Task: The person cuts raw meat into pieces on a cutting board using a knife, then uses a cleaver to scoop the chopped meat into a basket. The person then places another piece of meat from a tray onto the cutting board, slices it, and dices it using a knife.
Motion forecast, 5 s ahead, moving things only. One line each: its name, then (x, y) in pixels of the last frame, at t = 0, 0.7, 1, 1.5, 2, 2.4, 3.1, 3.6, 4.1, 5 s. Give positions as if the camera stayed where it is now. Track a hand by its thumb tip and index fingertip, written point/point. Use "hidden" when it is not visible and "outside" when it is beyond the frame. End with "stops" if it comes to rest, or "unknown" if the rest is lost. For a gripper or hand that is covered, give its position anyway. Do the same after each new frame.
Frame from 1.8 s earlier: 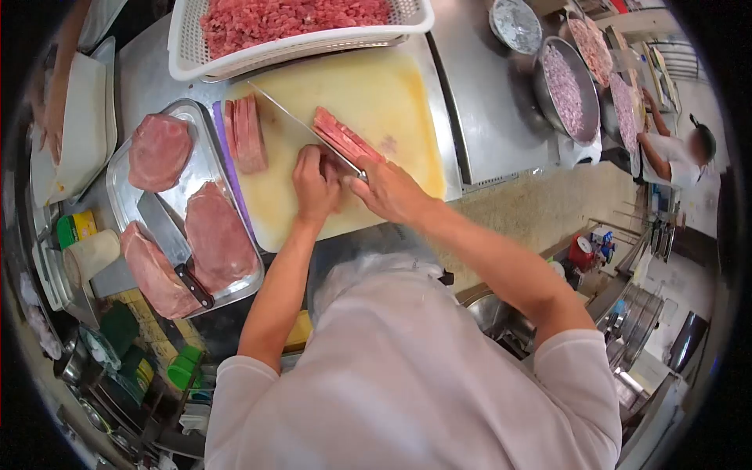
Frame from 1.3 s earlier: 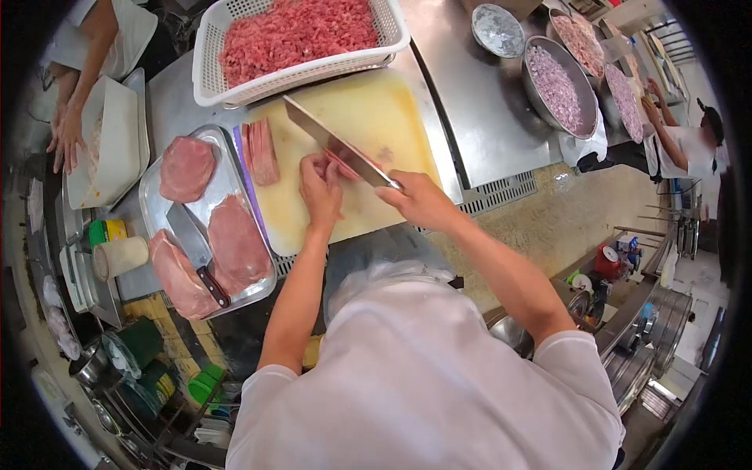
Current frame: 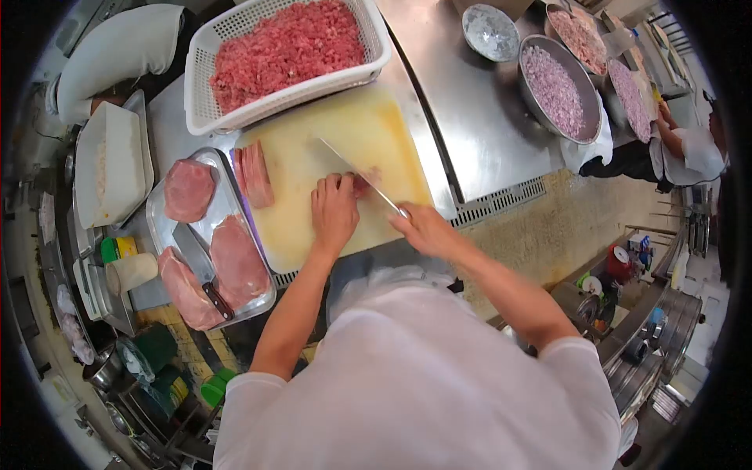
wooden-handled cleaver: (368, 182) (342, 171) (335, 165) (333, 174) (329, 186) (324, 180) (325, 178) (317, 183) (325, 190) (357, 184)
bunch of raw meat strips, diced: (353, 184) (354, 186) (353, 188) (356, 188) (356, 186) (356, 184) (355, 187) (355, 187) (355, 188) (368, 175)
left hand: (350, 194)/(350, 184) (347, 189)/(345, 182) (341, 193)/(340, 181) (339, 197)/(337, 187) (333, 199)/(331, 190) (333, 199)/(329, 190) (329, 204)/(326, 194) (328, 202)/(324, 196) (328, 201)/(321, 195) (339, 183)/(337, 175)
right hand: (392, 218)/(396, 216) (378, 217)/(385, 209) (368, 207)/(378, 204) (368, 215)/(378, 211) (363, 227)/(373, 223) (358, 223)/(371, 226) (350, 217)/(363, 217) (347, 222)/(361, 219) (348, 226)/(360, 230) (384, 229)/(395, 232)

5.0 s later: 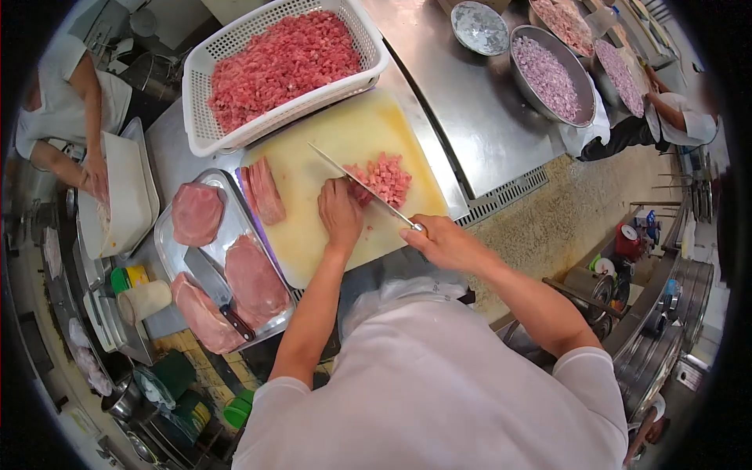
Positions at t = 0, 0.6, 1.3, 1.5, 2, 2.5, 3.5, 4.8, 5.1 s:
wooden-handled cleaver: (370, 190) (342, 176) (342, 185) (340, 190) (340, 198) (336, 204) (338, 205) (318, 190) (313, 188)
bunch of raw meat strips, diced: (378, 181) (374, 182) (367, 183) (366, 183) (362, 186) stops
left hand: (350, 192)/(348, 183) (348, 195)/(347, 186) (341, 198)/(339, 190) (341, 198)/(340, 190) (340, 203)/(338, 199) (341, 209)/(338, 203) (325, 206)/(325, 196) (309, 204)/(312, 197) (314, 209)/(317, 199)
right hand: (402, 232)/(413, 235) (370, 220)/(380, 215) (365, 218)/(381, 218) (363, 225)/(376, 223) (359, 230)/(371, 221) (360, 242)/(370, 229) (364, 249)/(381, 247) (340, 234)/(349, 245) (336, 229)/(347, 238)

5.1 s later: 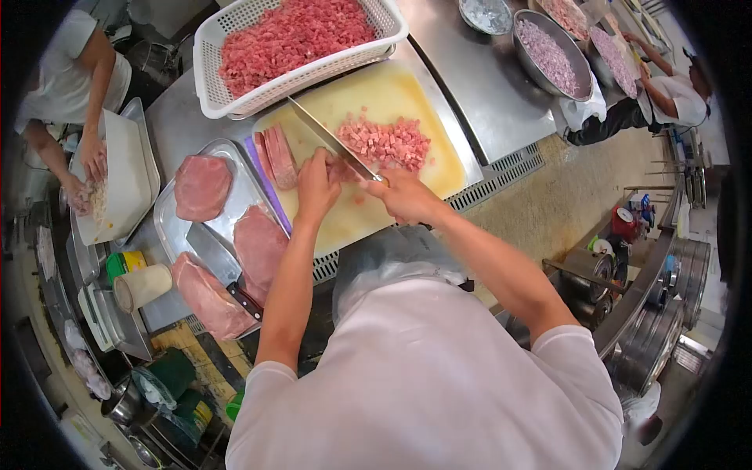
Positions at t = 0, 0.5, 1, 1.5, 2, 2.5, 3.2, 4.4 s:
wooden-handled cleaver: (338, 143) (365, 172) (353, 167) (359, 168) (362, 166) (434, 159) (360, 170) (379, 174)
left hand: (333, 171)/(336, 161) (340, 181)/(340, 171) (344, 180)/(342, 172) (346, 180)/(345, 169) (313, 175)/(308, 174) (331, 148)/(333, 142) (338, 173)/(336, 167) (338, 166)/(341, 161)
right hand: (364, 184)/(372, 196) (398, 219)/(406, 225) (394, 204)/(408, 208) (395, 201)/(404, 201) (418, 211)/(425, 200) (469, 220)/(478, 199) (391, 211)/(391, 204) (414, 219)/(417, 214)

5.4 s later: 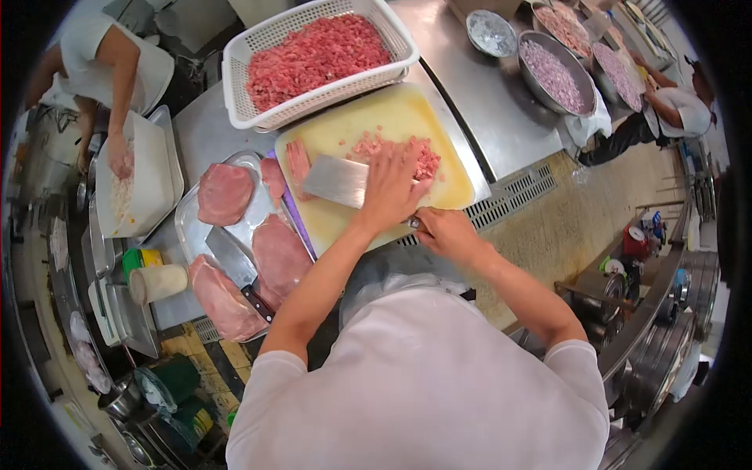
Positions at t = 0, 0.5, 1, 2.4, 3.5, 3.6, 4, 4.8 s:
wooden-handled cleaver: (358, 190) (455, 171) (477, 173) (454, 173) (386, 186) (379, 168) (377, 175) (431, 164)
bunch of raw meat strips, diced: (397, 159) (407, 160) (402, 159) (373, 155) (370, 156) (359, 135) hidden hidden
left hand: (423, 176)/(415, 152) (402, 172)/(375, 148) (432, 191)/(418, 147) (358, 127)/(343, 115) (380, 157)/(356, 139) (368, 135)/(343, 115) (229, 67)/(224, 62) (295, 167)/(283, 171)
right hand: (419, 232)/(424, 222) (466, 233)/(475, 216) (497, 211)/(490, 211) (477, 235)/(471, 215) (410, 236)/(408, 232) (406, 227)/(403, 222) (416, 232)/(414, 226) (460, 206)/(459, 202)

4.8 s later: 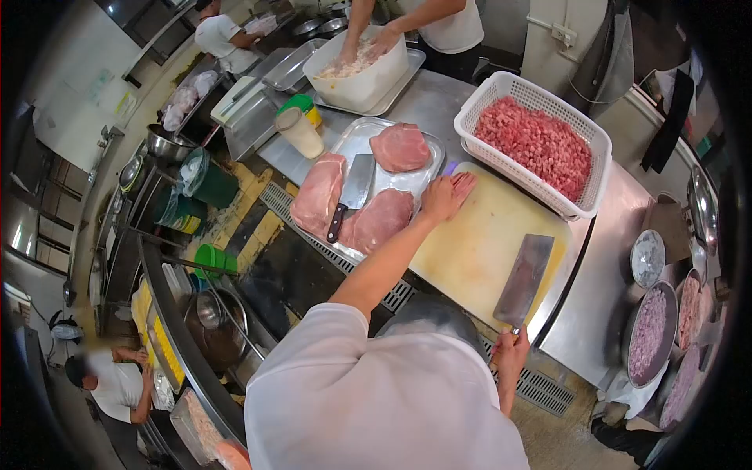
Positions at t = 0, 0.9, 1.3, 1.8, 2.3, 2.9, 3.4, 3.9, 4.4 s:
wooden-handled cleaver: (523, 286) (520, 275) (523, 271) (502, 268) (512, 272) (494, 237) (491, 224) (505, 242) (531, 270)
stack of raw meat slices: (462, 188) (487, 207) (496, 261) (493, 261) (493, 264) (488, 257) (492, 254) (496, 259) (496, 261)
small raw meat slice: (443, 186) (486, 202) (491, 275) hidden hidden hidden hidden hidden hidden
left hand: (457, 189)/(449, 182) (490, 219)/(479, 194) (478, 266)/(492, 251) (495, 260)/(485, 234) (486, 264)/(491, 254) (485, 271)/(493, 247) (488, 271)/(490, 255) (486, 262)/(490, 254) (487, 261)/(491, 254)
right hand: (505, 328)/(507, 326) (508, 319)/(510, 321) (515, 310)/(509, 319) (496, 307)/(499, 308) (505, 319)/(507, 322) (489, 277)/(495, 284) (486, 269)/(494, 277) (502, 274)/(507, 283) (535, 306)/(517, 311)

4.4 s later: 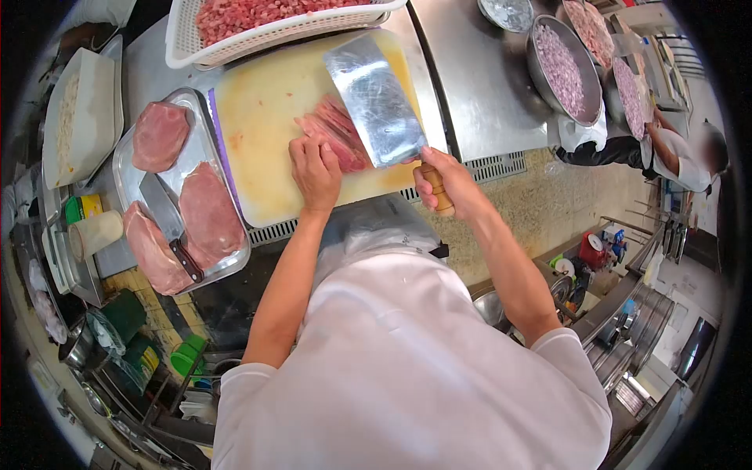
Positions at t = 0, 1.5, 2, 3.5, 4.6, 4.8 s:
wooden-handled cleaver: (381, 113) (351, 144) (333, 149) (335, 141) (326, 134) (341, 162)
left hand: (326, 145)/(322, 135) (331, 158)/(318, 144) (334, 159)/(329, 151) (331, 155)/(328, 149) (327, 158)/(327, 153) (326, 161)/(328, 158)
right hand: (422, 145)/(407, 165) (388, 194)/(397, 184) (377, 203)/(393, 197) (382, 194)/(399, 187) (364, 183)/(383, 176) (386, 211)/(404, 208)

